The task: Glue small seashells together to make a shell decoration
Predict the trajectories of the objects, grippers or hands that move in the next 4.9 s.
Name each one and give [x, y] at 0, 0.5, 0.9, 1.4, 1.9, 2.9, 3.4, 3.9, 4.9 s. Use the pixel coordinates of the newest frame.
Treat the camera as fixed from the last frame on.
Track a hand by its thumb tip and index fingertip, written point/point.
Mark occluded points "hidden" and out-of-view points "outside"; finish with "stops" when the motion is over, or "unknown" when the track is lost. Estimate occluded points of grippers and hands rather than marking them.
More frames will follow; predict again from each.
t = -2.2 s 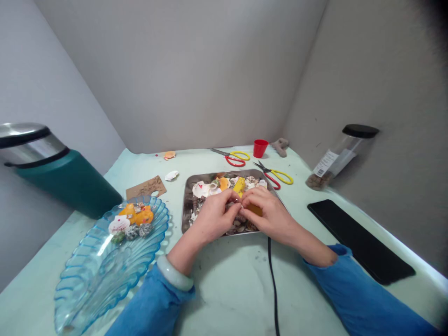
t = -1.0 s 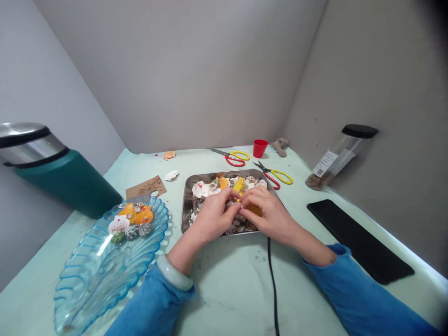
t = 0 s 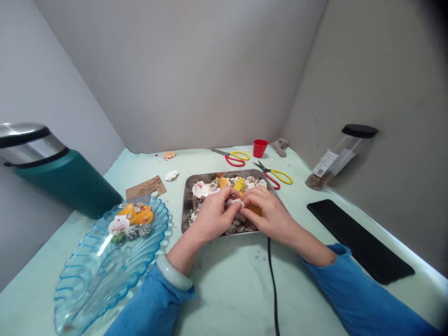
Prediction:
right hand: [243, 208]/[245, 211] [244, 208]/[244, 212] [244, 208]/[244, 212] [244, 207]/[245, 211] [243, 208]/[245, 210] [245, 203]/[249, 207] [244, 207]/[245, 205] [246, 199]/[248, 203] [247, 199]/[243, 195]

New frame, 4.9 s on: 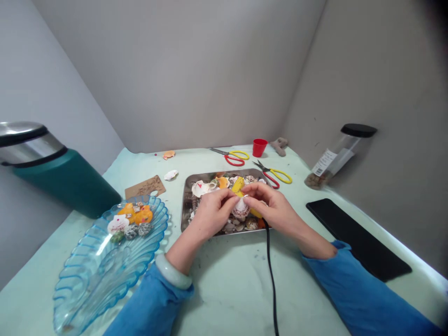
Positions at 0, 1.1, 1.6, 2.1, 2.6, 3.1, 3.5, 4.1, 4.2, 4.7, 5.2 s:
right hand: [246, 199]/[243, 194] [247, 199]/[244, 203] stops

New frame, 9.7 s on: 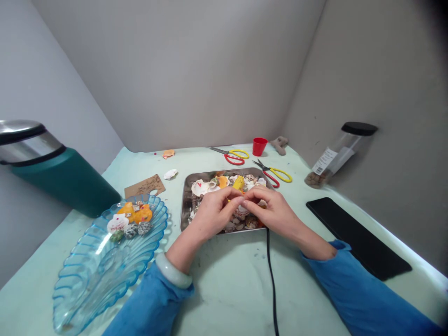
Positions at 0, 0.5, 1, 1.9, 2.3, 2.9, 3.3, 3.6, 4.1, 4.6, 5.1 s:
left hand: [242, 199]/[244, 200] [239, 200]/[239, 205] [237, 198]/[237, 202] [238, 199]/[236, 206] [239, 199]/[232, 210] [239, 199]/[233, 211] [235, 197]/[236, 204] [236, 198]/[236, 205] [234, 196]/[233, 205] [236, 199]/[233, 208] [239, 201]/[239, 206]

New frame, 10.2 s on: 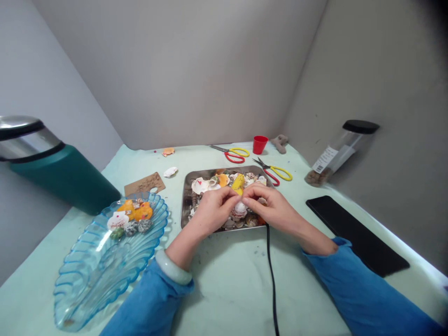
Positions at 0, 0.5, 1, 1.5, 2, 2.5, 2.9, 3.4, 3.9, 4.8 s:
small white and pink speckled seashell piece: [239, 209] [241, 205] [240, 207] [242, 204] [241, 207] [240, 201] stops

